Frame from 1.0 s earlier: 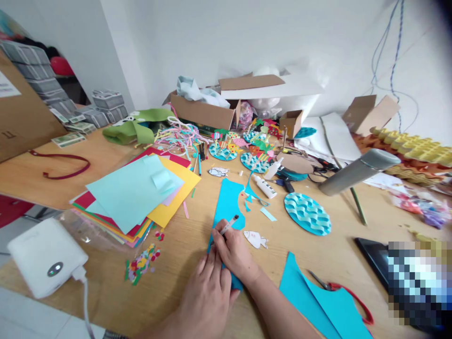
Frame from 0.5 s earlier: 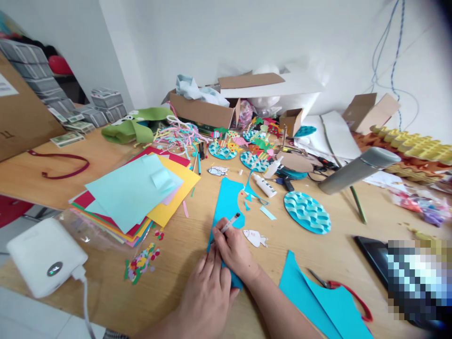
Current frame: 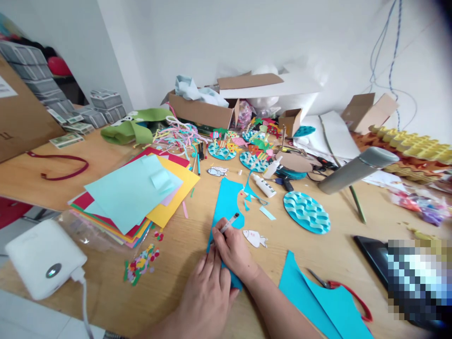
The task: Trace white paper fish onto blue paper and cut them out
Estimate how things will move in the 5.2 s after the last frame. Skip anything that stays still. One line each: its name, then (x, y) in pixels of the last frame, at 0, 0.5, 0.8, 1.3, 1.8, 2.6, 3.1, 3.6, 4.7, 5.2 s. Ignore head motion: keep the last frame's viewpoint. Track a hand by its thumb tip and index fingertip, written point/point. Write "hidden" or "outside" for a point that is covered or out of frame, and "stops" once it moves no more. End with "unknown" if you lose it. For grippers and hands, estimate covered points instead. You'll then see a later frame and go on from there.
pen: (230, 222) (230, 223) (229, 222) (228, 224) (229, 226) (229, 226) (229, 225) (229, 222) (293, 227) (282, 249)
long blue paper strip with scalloped edge: (225, 217) (225, 217) (225, 217) (224, 218) (224, 219) (224, 219) (224, 218) (224, 218) (226, 226) (228, 222)
left hand: (232, 282)/(226, 261) (231, 281)/(226, 262) (230, 281)/(227, 261) (230, 281)/(227, 260) (230, 280)/(227, 261) (229, 280)/(226, 263) (229, 280)/(226, 264) (228, 281)/(225, 269) (230, 280)/(224, 267) (229, 253)/(225, 262)
right hand: (215, 230)/(217, 239) (216, 229)/(218, 238) (215, 229)/(218, 239) (215, 230)/(217, 239) (215, 231)/(217, 239) (215, 229)/(216, 238) (215, 230)/(217, 239) (215, 229)/(217, 238) (273, 213)/(267, 217) (271, 234)/(268, 223)

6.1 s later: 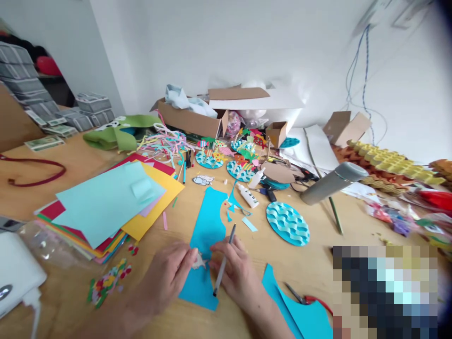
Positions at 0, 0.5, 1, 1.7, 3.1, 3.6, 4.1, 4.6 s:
pen: (225, 260) (215, 261) (215, 260) (217, 260) (266, 243) (272, 244) (251, 246) (247, 245)
white paper fish: (198, 261) (194, 264) (195, 264) (200, 255) (247, 238) (253, 242) hidden hidden
left hand: (194, 250)/(195, 266) (186, 239)/(186, 259) (187, 238)/(187, 257) (187, 235)/(187, 257) (187, 236)/(187, 259) (186, 237)/(187, 260) (188, 238)/(188, 260) (204, 259)/(201, 256)
right hand: (215, 259)/(210, 253) (210, 265)/(204, 256) (213, 265)/(205, 257) (215, 259)/(208, 257) (260, 240)/(256, 241) (266, 242)/(263, 241) (245, 253)/(241, 244) (240, 256)/(237, 247)

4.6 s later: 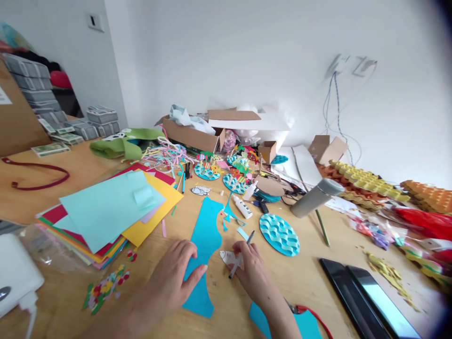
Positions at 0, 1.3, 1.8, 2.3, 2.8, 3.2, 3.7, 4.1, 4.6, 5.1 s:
pen: (242, 254) (254, 249) (255, 248) (258, 249) (226, 211) (219, 211) (262, 326) (279, 315) (263, 273) (251, 288)
long blue paper strip with scalloped edge: (202, 246) (195, 240) (194, 243) (192, 242) (191, 240) (192, 242) (210, 285) (212, 286) (212, 285) (208, 277)
white paper fish: (230, 259) (247, 252) (248, 248) (252, 247) (214, 214) (208, 213) (242, 305) (253, 301) (230, 282) (230, 282)
left hand: (202, 264)/(199, 262) (186, 257)/(197, 227) (189, 258)/(199, 226) (183, 253)/(198, 225) (181, 254)/(194, 225) (188, 260)/(196, 234) (171, 289)/(199, 285) (169, 288)/(193, 290) (197, 284)/(204, 289) (212, 324)/(212, 331)
right hand: (235, 265)/(233, 256) (242, 245)/(250, 244) (244, 244)/(252, 243) (247, 242)/(257, 242) (213, 217)/(221, 208) (207, 215)/(216, 206) (241, 307)/(252, 297) (255, 303)/(261, 294) (251, 273)/(247, 263) (240, 287)/(234, 276)

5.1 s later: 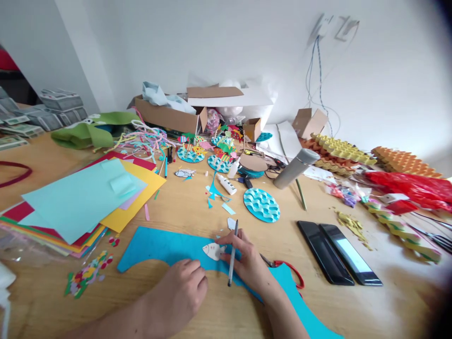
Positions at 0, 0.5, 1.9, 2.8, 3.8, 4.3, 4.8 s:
pen: (233, 252) (227, 253) (243, 257) (238, 259) stops
left hand: (199, 287)/(200, 292) (198, 290)/(201, 293) (219, 306)/(222, 272) (220, 299)/(219, 268) (221, 297)/(219, 266) (222, 297)/(219, 266) (220, 292)/(220, 262)
right hand: (223, 253)/(217, 245) (219, 255)/(212, 247) (240, 255)/(227, 252) (237, 260)/(220, 253) stops

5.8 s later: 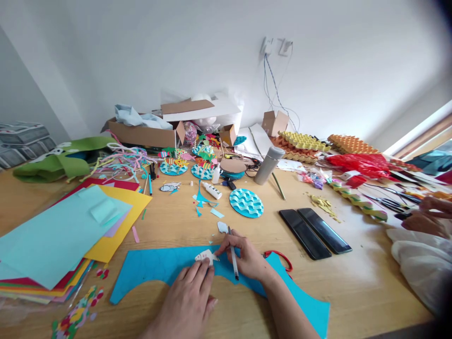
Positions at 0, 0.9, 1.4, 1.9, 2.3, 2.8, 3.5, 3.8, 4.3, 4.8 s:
pen: (233, 253) (233, 252) (234, 251) (230, 225) (229, 226) (221, 233) (211, 238) (210, 239) (211, 238) (214, 236)
left hand: (213, 295)/(215, 269) (213, 296)/(215, 269) (214, 298)/(215, 271) (218, 299)/(215, 271) (220, 290)/(218, 259) (232, 289)/(220, 262) (235, 295)/(220, 265) stops
right hand: (230, 255)/(218, 255) (232, 253)/(219, 253) (225, 248)/(220, 251) (218, 219)/(213, 230) (216, 225)/(218, 229) (209, 231)/(214, 238) (203, 237)/(207, 248) (201, 238)/(206, 249) (202, 237)/(206, 247) (206, 235)/(209, 245)

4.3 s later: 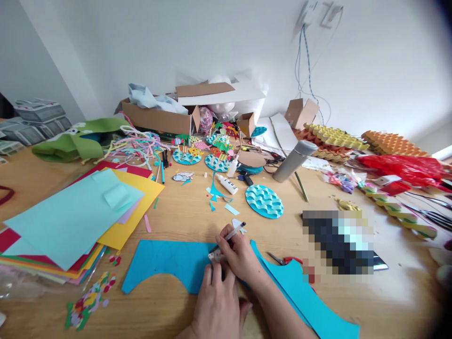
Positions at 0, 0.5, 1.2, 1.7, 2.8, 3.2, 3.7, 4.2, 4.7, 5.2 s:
pen: (227, 237) (231, 236) (235, 233) (237, 234) (244, 237) (243, 237) (245, 238) stops
left hand: (249, 300)/(234, 266) (248, 298)/(233, 264) (246, 295)/(233, 263) (245, 291)/(232, 260) (246, 291)/(231, 259) (242, 289)/(229, 259) (244, 290)/(230, 260) (240, 289)/(231, 260) (238, 289)/(231, 260) (243, 290)/(230, 258)
right hand: (218, 235)/(222, 247) (221, 234)/(225, 244) (227, 231)/(230, 240) (228, 237)/(231, 242) (233, 235)/(237, 241) (232, 238)/(236, 242) (232, 241)/(234, 244) (232, 239)/(237, 245) (234, 241)/(239, 246) (236, 243)/(241, 247)

